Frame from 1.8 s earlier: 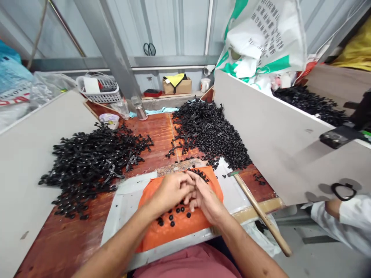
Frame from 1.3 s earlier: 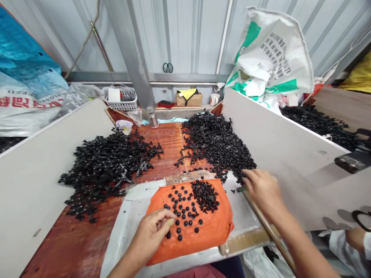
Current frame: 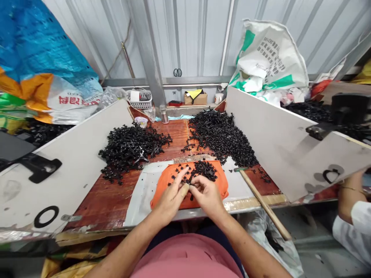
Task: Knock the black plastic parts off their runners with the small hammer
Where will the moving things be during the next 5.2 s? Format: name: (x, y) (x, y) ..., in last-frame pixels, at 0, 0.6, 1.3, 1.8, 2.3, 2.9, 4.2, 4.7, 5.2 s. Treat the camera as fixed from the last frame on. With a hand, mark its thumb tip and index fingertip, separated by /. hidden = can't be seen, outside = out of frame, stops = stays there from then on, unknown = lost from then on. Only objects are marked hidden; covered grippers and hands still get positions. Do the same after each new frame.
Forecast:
small hammer with green head and wooden handle: (261, 199) (261, 199) (262, 188) (229, 196) (230, 194) stops
black plastic runner with parts: (189, 183) (161, 187) (168, 195) (168, 192) (169, 192) (166, 193) (163, 189) stops
left hand: (188, 186)/(188, 173) (162, 186)/(161, 196) (171, 198)/(176, 197) (170, 194)/(174, 193) (172, 196)/(173, 198) (171, 196)/(172, 196) (167, 192)/(166, 200) stops
right hand: (189, 185)/(191, 188) (250, 189)/(256, 184) (255, 191)/(257, 190) (223, 197)/(225, 197) stops

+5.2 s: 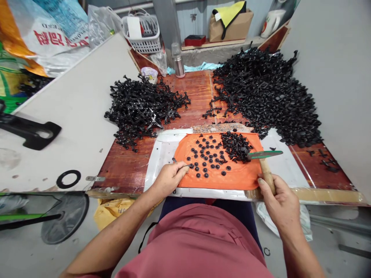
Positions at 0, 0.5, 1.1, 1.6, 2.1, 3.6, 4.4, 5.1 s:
small hammer with green head and wooden handle: (268, 179) (228, 179) (215, 177) (225, 176) (224, 182) (223, 182) (220, 183) (240, 197)
black plastic runner with parts: (181, 165) (184, 166) (182, 168) (184, 165) (184, 167) (187, 167) (186, 166) (190, 182)
left hand: (188, 168)/(185, 177) (188, 169)/(187, 177) (188, 169)/(189, 176) (187, 167)/(187, 175) (187, 169)/(183, 178) (188, 169)/(185, 179) (186, 170)/(188, 166) (189, 176)/(179, 187)
right hand: (260, 181)/(259, 178) (232, 186)/(223, 167) (222, 183)/(210, 162) (226, 182)/(220, 161) (225, 188)/(217, 168) (223, 184)/(213, 165) (223, 186)/(207, 163) (240, 203)/(234, 180)

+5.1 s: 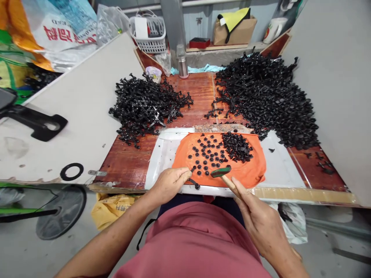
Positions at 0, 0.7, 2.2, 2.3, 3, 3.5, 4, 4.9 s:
small hammer with green head and wooden handle: (239, 194) (237, 197) (231, 198) (231, 199) (234, 194) (226, 189) (220, 183) (196, 178)
black plastic runner with parts: (191, 178) (193, 183) (192, 178) (193, 179) (194, 182) (193, 180) (185, 180) (161, 194)
left hand: (190, 173)/(181, 183) (194, 175)/(186, 186) (193, 170)/(189, 184) (193, 172)/(188, 184) (194, 176)/(185, 186) (194, 174)/(184, 185) (185, 173)/(186, 182) (160, 188)/(159, 200)
right hand: (239, 200)/(234, 178) (238, 202)/(232, 180) (230, 202)/(223, 180) (229, 202)/(222, 181) (232, 198)/(225, 176) (230, 193)/(220, 172) (215, 182)/(213, 181) (189, 175)/(190, 177)

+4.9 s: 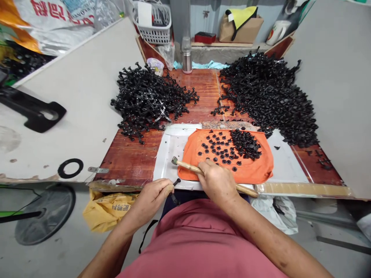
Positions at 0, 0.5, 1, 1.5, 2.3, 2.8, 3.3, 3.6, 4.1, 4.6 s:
small hammer with green head and wooden handle: (208, 175) (208, 175) (208, 176) (207, 172) (240, 196) (234, 190) stops
black plastic runner with parts: (173, 191) (182, 181) (184, 184) (183, 191) (192, 178) (195, 179) (194, 177) stops
left hand: (172, 184)/(170, 197) (181, 174)/(182, 183) (185, 179)/(182, 189) (183, 186)/(182, 195) (192, 172)/(189, 182) (194, 173)/(189, 184) (194, 171)/(185, 180) (194, 171)/(186, 180) (194, 170)/(189, 179) (194, 172)/(189, 180)
right hand: (200, 171)/(201, 174) (203, 171)/(203, 175) (202, 172)/(201, 176) (200, 169)/(200, 173) (237, 195)/(229, 183) (227, 188)/(222, 174) stops

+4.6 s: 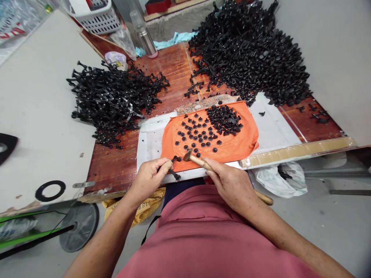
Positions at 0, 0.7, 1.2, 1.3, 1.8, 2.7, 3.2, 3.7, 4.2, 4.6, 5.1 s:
small hammer with green head and wooden handle: (217, 171) (212, 165) (209, 168) (208, 164) (211, 163) (216, 173) stops
black plastic runner with parts: (172, 168) (174, 170) (174, 170) (175, 171) (174, 170) (160, 174) (150, 169) (167, 171) (174, 171) stops
left hand: (171, 164)/(171, 173) (173, 164)/(169, 175) (174, 163)/(171, 174) (173, 164)/(171, 175) (173, 163)/(172, 174) (162, 162)/(166, 176) (159, 162)/(152, 181) (165, 160)/(159, 176) (170, 162)/(165, 176) (172, 163)/(166, 176) (171, 164)/(169, 177)
right hand: (210, 171)/(205, 159) (211, 169)/(200, 152) (209, 169)/(194, 153) (207, 169)/(194, 152) (209, 165)/(198, 146) (211, 175)/(208, 173) (212, 176)/(204, 164) (212, 176)/(204, 165) (212, 176)/(205, 166) (212, 175)/(205, 167) (212, 175)/(204, 163)

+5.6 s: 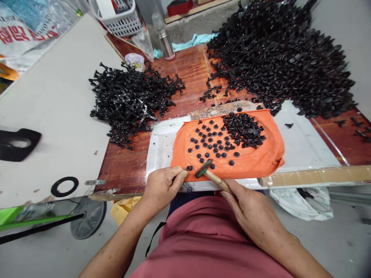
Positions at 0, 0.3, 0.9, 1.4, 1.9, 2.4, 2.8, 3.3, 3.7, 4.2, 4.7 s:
small hammer with green head and wooden handle: (230, 190) (230, 189) (229, 182) (223, 183) (226, 180) (222, 177) (225, 175) (227, 176) (226, 177) (223, 185) (225, 177)
right hand: (227, 192)/(216, 176) (228, 192)/(217, 174) (228, 188)/(219, 169) (230, 185)/(210, 164) (226, 184)/(210, 162) (222, 181)/(211, 158) (220, 178)/(219, 181) (223, 180)/(220, 179) (226, 183)/(215, 162) (225, 186)/(206, 162) (223, 181)/(213, 159)

